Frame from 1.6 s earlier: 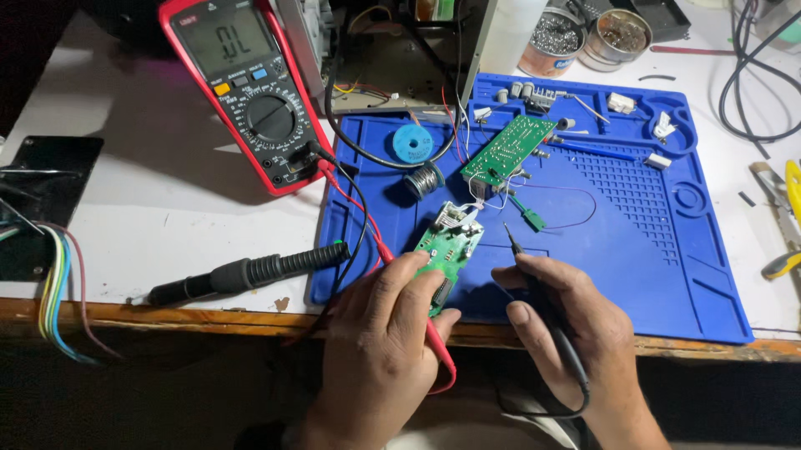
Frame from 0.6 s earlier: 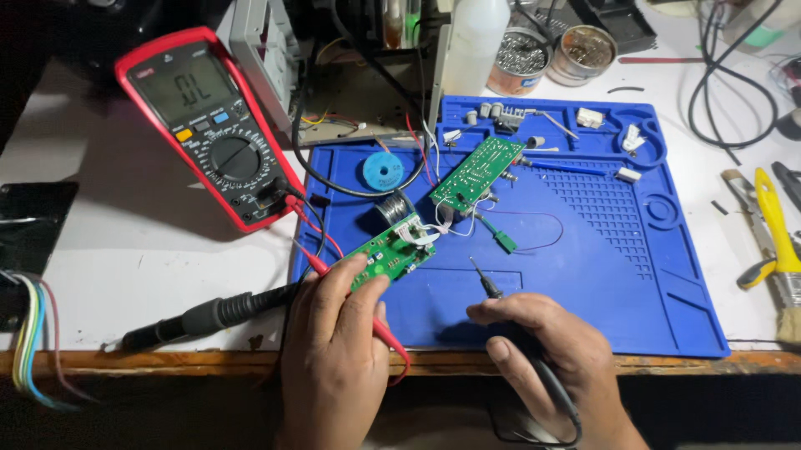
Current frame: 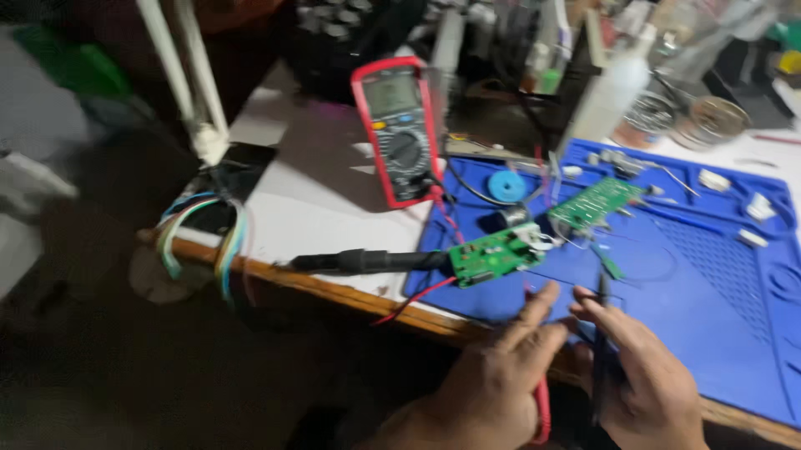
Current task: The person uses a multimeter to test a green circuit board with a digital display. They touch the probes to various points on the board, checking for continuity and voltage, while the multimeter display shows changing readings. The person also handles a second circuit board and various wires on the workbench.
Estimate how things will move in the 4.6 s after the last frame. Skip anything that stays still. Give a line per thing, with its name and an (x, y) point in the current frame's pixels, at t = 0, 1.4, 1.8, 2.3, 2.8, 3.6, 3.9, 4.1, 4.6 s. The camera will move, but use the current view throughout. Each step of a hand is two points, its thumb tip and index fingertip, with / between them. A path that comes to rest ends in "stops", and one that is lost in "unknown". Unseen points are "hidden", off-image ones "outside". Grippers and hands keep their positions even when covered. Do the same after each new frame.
red multimeter probe: (538, 369) (515, 397) (553, 382) (560, 337) (478, 242) (521, 195) (542, 175) (521, 176) (520, 193)
black multimeter probe: (601, 337) (586, 361) (642, 350) (621, 344) (514, 201) (570, 155) (603, 146) (584, 143) (571, 153)
green circuit board with black chip and white connector: (496, 255) (496, 255) (496, 255) (496, 255) (508, 250) (522, 239) (505, 249) (507, 241) (510, 250)
green circuit board with knobs and purple wire: (592, 205) (592, 205) (592, 205) (592, 205) (592, 199) (602, 198) (606, 196) (613, 194) (607, 196)
left hand: (539, 362)/(575, 323) (521, 386)/(558, 376) (568, 395)/(593, 373) (588, 366)/(605, 362) (519, 276)/(522, 234) (534, 212)/(560, 188) (553, 171)/(585, 168) (537, 172)/(567, 168) (540, 184)/(556, 178)
right hand: (579, 354)/(586, 305) (567, 393)/(573, 344) (619, 370)/(635, 329) (635, 358)/(649, 303) (622, 222)/(602, 170) (625, 217)/(617, 186) (629, 206)/(620, 190) (637, 196)/(623, 202) (638, 194)/(618, 202)

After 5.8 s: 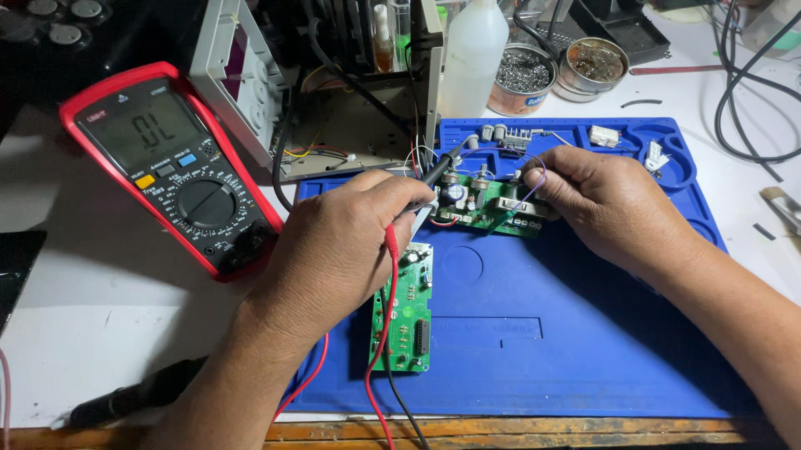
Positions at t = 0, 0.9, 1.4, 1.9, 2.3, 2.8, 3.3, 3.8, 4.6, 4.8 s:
red multimeter probe: (390, 233) (388, 234) (386, 234) (388, 235) (390, 233) (390, 242) (394, 231) (422, 257) (401, 237) (412, 253)
black multimeter probe: (437, 171) (432, 174) (430, 178) (430, 175) (430, 169) (426, 158) (562, 204) (562, 253) (543, 224) (548, 229)
green circuit board with knobs and purple wire: (489, 205) (486, 205) (485, 206) (486, 206) (487, 204) (484, 203) (463, 196) stops
left hand: (409, 221)/(428, 200) (410, 223)/(428, 200) (411, 222)/(427, 201) (412, 221)/(426, 200) (413, 215)/(425, 197) (411, 207)/(433, 190) (439, 232)/(463, 214) (435, 268)/(427, 232) (426, 243)/(420, 216) (432, 247)/(422, 225)
right hand: (531, 177)/(529, 195) (533, 176)/(531, 195) (534, 177)/(526, 192) (534, 177)/(526, 190) (534, 180)/(524, 175) (573, 167)/(577, 126) (538, 208)/(548, 191) (515, 249)/(504, 238) (505, 227)/(500, 216) (505, 229)/(497, 222)

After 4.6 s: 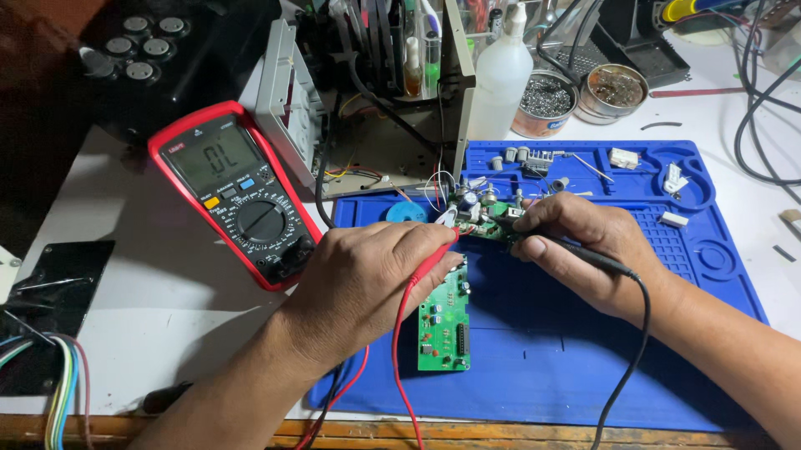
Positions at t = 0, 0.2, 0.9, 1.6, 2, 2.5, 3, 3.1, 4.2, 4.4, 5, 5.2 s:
red multimeter probe: (434, 256) (444, 271) (439, 257) (449, 268) (447, 268) (443, 269) (456, 260) (456, 261) (453, 266) (454, 264) (446, 269) (447, 268)
black multimeter probe: (566, 244) (570, 249) (563, 252) (559, 253) (559, 253) (550, 251) (563, 246) (564, 247) (560, 249) (561, 248) (556, 251) (555, 250)
left hand: (457, 262)/(452, 237) (462, 265)/(453, 245) (456, 255)/(453, 233) (462, 258)/(453, 247) (461, 260)/(454, 242) (459, 255)/(441, 255) (456, 244)/(436, 261) (455, 248)/(438, 258) (458, 244)/(435, 261) (460, 246)/(437, 260) (457, 252)/(436, 262) (459, 255)/(438, 261)
right hand: (529, 246)/(524, 235) (529, 248)/(522, 241) (521, 252)/(510, 241) (518, 252)/(508, 240) (516, 252)/(506, 239) (512, 252)/(500, 239) (519, 248)/(508, 235) (519, 248)/(509, 234) (519, 251)/(507, 236) (519, 252)/(508, 236) (516, 251)/(505, 240) (515, 252)/(504, 241)

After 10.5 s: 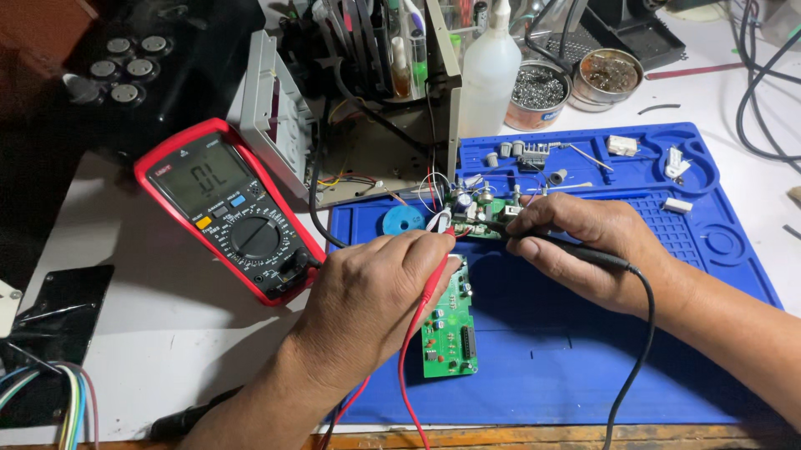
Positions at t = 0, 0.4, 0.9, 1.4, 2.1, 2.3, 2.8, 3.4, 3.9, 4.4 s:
red multimeter probe: (438, 267) (438, 266) (455, 279) (456, 273) (459, 272) (461, 270) (460, 270) (462, 266) (454, 268) (465, 265)
black multimeter probe: (569, 246) (571, 246) (589, 242) (590, 250) (585, 255) (583, 256) (574, 255) (573, 252) (564, 248) (569, 236)
left hand: (453, 265)/(444, 253) (458, 268)/(446, 247) (484, 282)/(466, 253) (483, 279)/(460, 262) (487, 277)/(464, 253) (486, 276)/(464, 254) (486, 279)/(462, 258) (489, 280)/(463, 258) (484, 279)/(461, 256) (487, 271)/(445, 268)
right hand: (525, 249)/(515, 235) (527, 248)/(516, 235) (535, 240)/(532, 226) (533, 248)/(534, 242) (529, 251)/(529, 243) (527, 251)/(528, 244) (520, 253)/(519, 244) (519, 251)/(517, 242) (514, 250)/(513, 241) (527, 241)/(525, 228)

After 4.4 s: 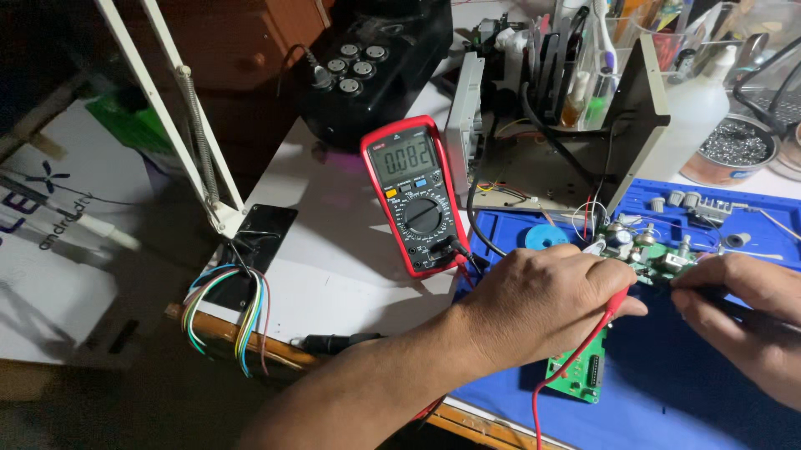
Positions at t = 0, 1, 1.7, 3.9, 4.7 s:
red multimeter probe: (618, 297) (619, 300) (605, 297) hidden (574, 264)
black multimeter probe: (738, 309) (752, 317) (761, 330) (731, 277) (731, 276)
green circuit board with black chip and white connector: (579, 356) (579, 356) (579, 356) (579, 356) (559, 343)
green circuit board with knobs and purple wire: (646, 256) (646, 256) (646, 256) (650, 268) (658, 267)
left hand: (643, 311)/(596, 294) (643, 314)/(601, 295) (640, 311)/(628, 282) (558, 435)/outside (570, 270)/(589, 250)
right hand: (680, 300)/(681, 286) (680, 297)/(679, 285) (688, 310)/(688, 299) (673, 312)/(691, 240) (687, 294)/(696, 251)

